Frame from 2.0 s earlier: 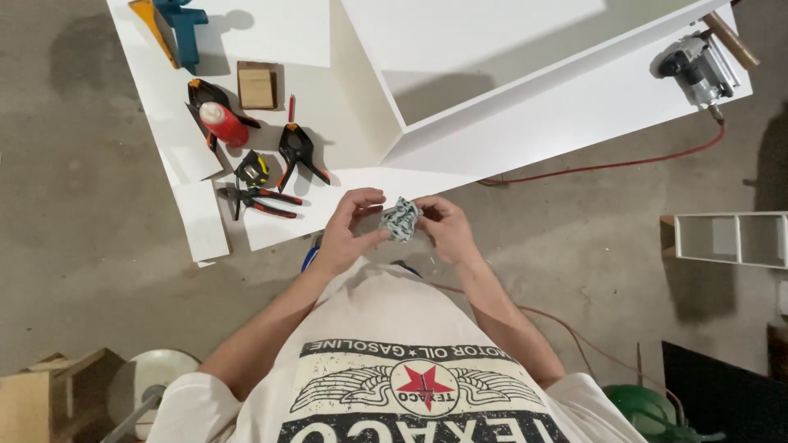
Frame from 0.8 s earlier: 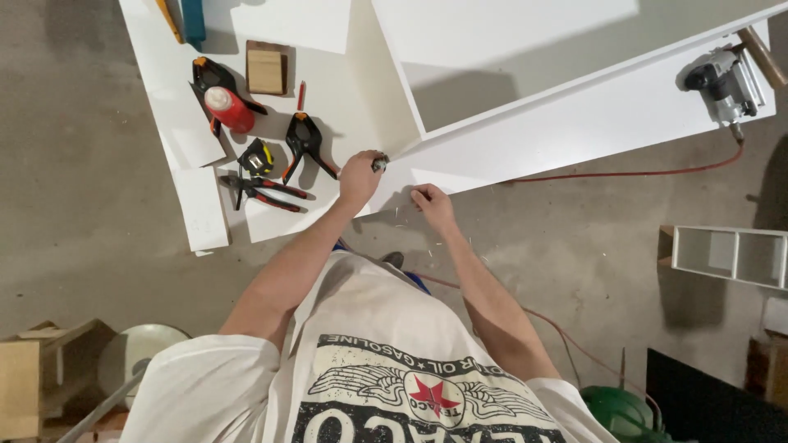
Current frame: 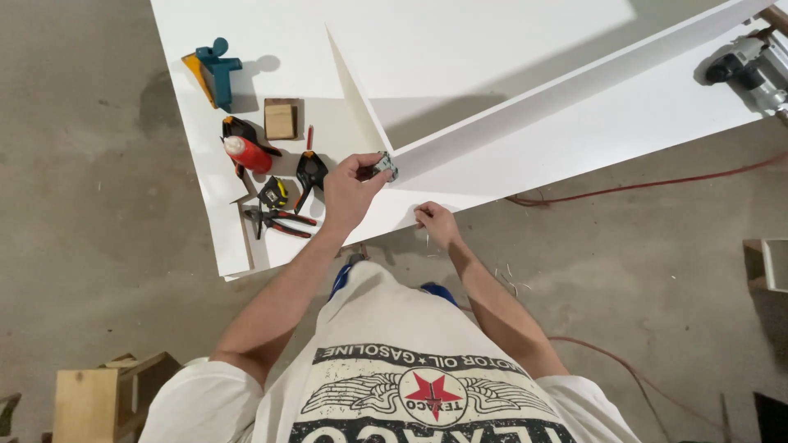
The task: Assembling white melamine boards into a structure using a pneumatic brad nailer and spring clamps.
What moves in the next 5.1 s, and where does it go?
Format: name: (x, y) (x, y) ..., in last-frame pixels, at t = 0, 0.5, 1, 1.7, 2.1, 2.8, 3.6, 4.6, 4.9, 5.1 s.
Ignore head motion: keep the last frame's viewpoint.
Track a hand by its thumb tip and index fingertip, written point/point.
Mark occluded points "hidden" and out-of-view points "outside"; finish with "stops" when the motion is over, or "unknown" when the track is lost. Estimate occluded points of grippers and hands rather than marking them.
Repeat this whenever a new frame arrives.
crumpled grey-blue rag: (385, 166) (375, 205) (390, 191) (362, 216) (252, 212) (196, 119) (186, 123) stops
left hand: (392, 174)/(380, 160) (375, 214)/(366, 202) (385, 196)/(389, 188) (359, 224)/(356, 216) (254, 225)/(237, 215) (187, 121)/(185, 120) (131, 142)/(153, 136) (461, 393)/(498, 336) outside/(563, 416) outside/(552, 408)
right hand: (417, 211)/(415, 211) (417, 217)/(414, 214) (437, 258)/(438, 261) (435, 254)/(433, 259) (413, 232)/(410, 242) (429, 255)/(431, 266) (349, 229)/(353, 235) (536, 327)/(492, 263) (549, 396)/(498, 351) (521, 410)/(480, 400)

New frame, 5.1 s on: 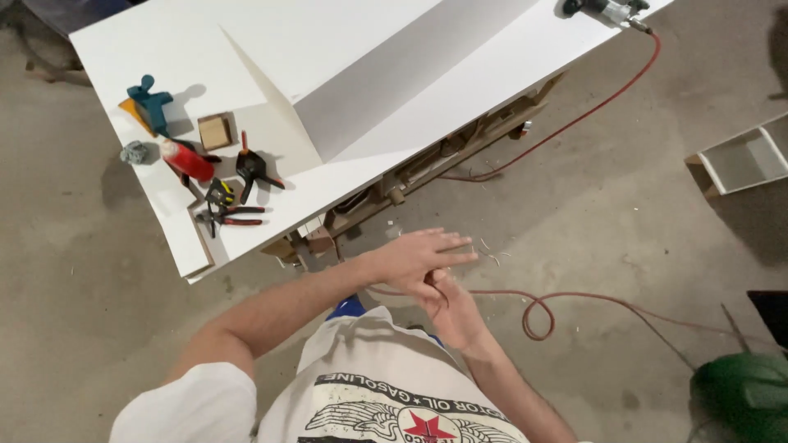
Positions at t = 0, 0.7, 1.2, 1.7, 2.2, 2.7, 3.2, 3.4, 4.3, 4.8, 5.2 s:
left hand: (448, 307)/(480, 255) (402, 254)/(410, 220) (375, 248)/(357, 253) (386, 220)/(389, 221) (488, 144)/(491, 116) (522, 121)/(564, 109) (484, 85)/(497, 62) (474, 71)/(474, 69) outside (447, 0)/outside (484, 42)/(410, 20)
right hand: (450, 261)/(417, 269) (393, 281)/(384, 259) (313, 270)/(318, 284) (348, 207)/(347, 221) (489, 115)/(442, 125) (438, 177)/(419, 175) (490, 79)/(480, 100) (498, 58)/(495, 67) outside/(502, 5) outside outside/(360, 7)

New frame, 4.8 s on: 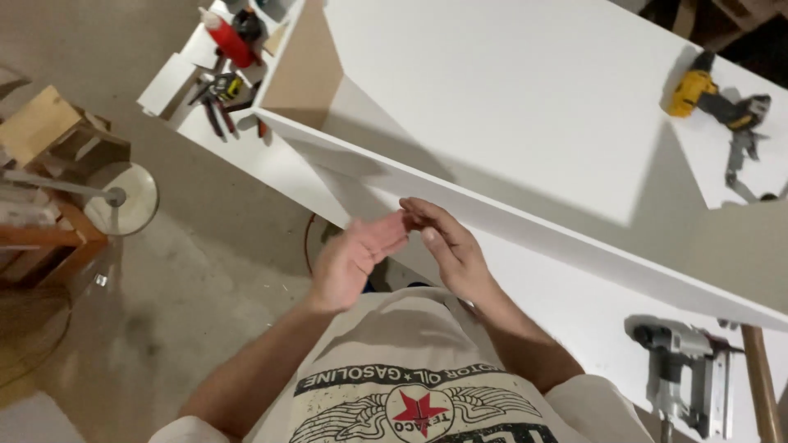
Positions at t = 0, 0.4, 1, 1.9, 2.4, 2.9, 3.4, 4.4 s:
small white melamine board: (166, 85) (166, 85) (166, 85) (168, 67) (124, 45) (109, 44) (99, 54) (143, 83)
black and orange spring clamp: (261, 93) (261, 93) (261, 93) (261, 93) (261, 93) (261, 93) (261, 93) (258, 256)
left hand: (355, 217)/(398, 207) (250, 294)/(249, 197) (161, 238)/(180, 215) (170, 91)/(146, 65) (107, 41)/(128, 40) (56, 23)/(132, 50) (49, 44)/(126, 54) (98, 69)/(169, 87)
right hand: (430, 227)/(409, 202) (227, 197)/(239, 134) (148, 177)/(176, 169) (263, 162)/(269, 176) (255, 161)/(259, 171) (196, 148)/(201, 153) (246, 180)/(255, 182) (308, 278)/(295, 245)

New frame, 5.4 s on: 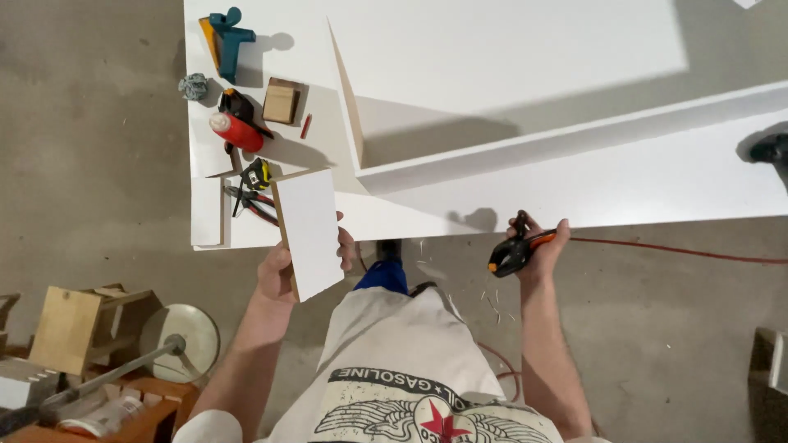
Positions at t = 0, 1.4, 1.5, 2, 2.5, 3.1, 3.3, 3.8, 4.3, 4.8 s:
small white melamine board: (309, 234) (429, 59) (443, 75) (446, 49) outside (443, 24) (430, 60) (406, 83) (402, 111) (402, 126)
black and orange spring clamp: (516, 250) (530, 210) (532, 211) (519, 235) (486, 179) (468, 150) (477, 144) (509, 149) (511, 194) (499, 193)
left hand: (284, 258)/(342, 215) (426, 56)/(424, 67) (442, 73)/(435, 83) (434, 73)/(445, 42) (462, 44)/outside outside (437, 39)/(434, 37) (412, 86)/(425, 81) (403, 110)/(417, 110) (400, 126)/(417, 124)
right hand: (567, 222)/(520, 214) (563, 182)/(530, 176) (561, 181)/(530, 175) (564, 214)/(532, 195) (586, 158)/(509, 100) (514, 113)/(495, 53) (496, 106)/(473, 62) (574, 140)/(543, 80) (571, 196)/(553, 140) (561, 195)/(542, 140)

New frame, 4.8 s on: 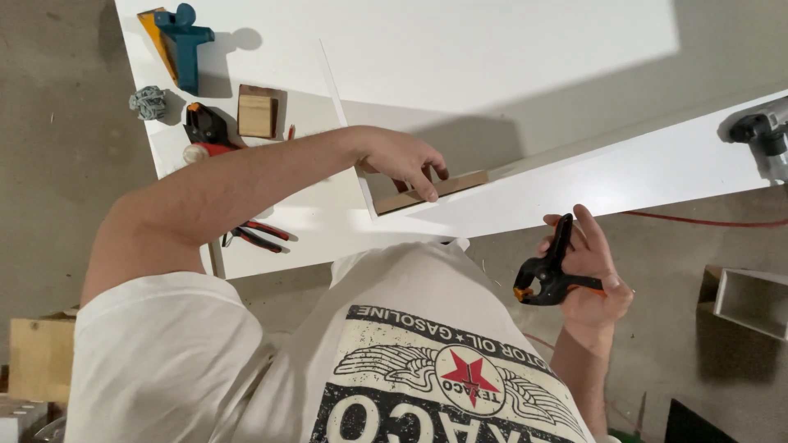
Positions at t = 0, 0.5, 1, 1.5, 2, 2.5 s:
small white melamine board: (432, 192) (431, 194) (430, 194) (421, 196) (410, 198) (408, 200)
black and orange spring clamp: (547, 274) (540, 272) (533, 249) (480, 201) (436, 189) (438, 190)
left hand: (436, 201)/(443, 181) (434, 206)/(440, 184) (434, 208)/(442, 183) (435, 205)/(440, 182) (441, 211)/(451, 188) (447, 210)/(436, 198)
right hand: (612, 283)/(579, 206) (595, 297)/(570, 205) (576, 287)/(585, 187) (514, 217)/(524, 169) (461, 186)/(463, 151) (457, 202)/(460, 145)

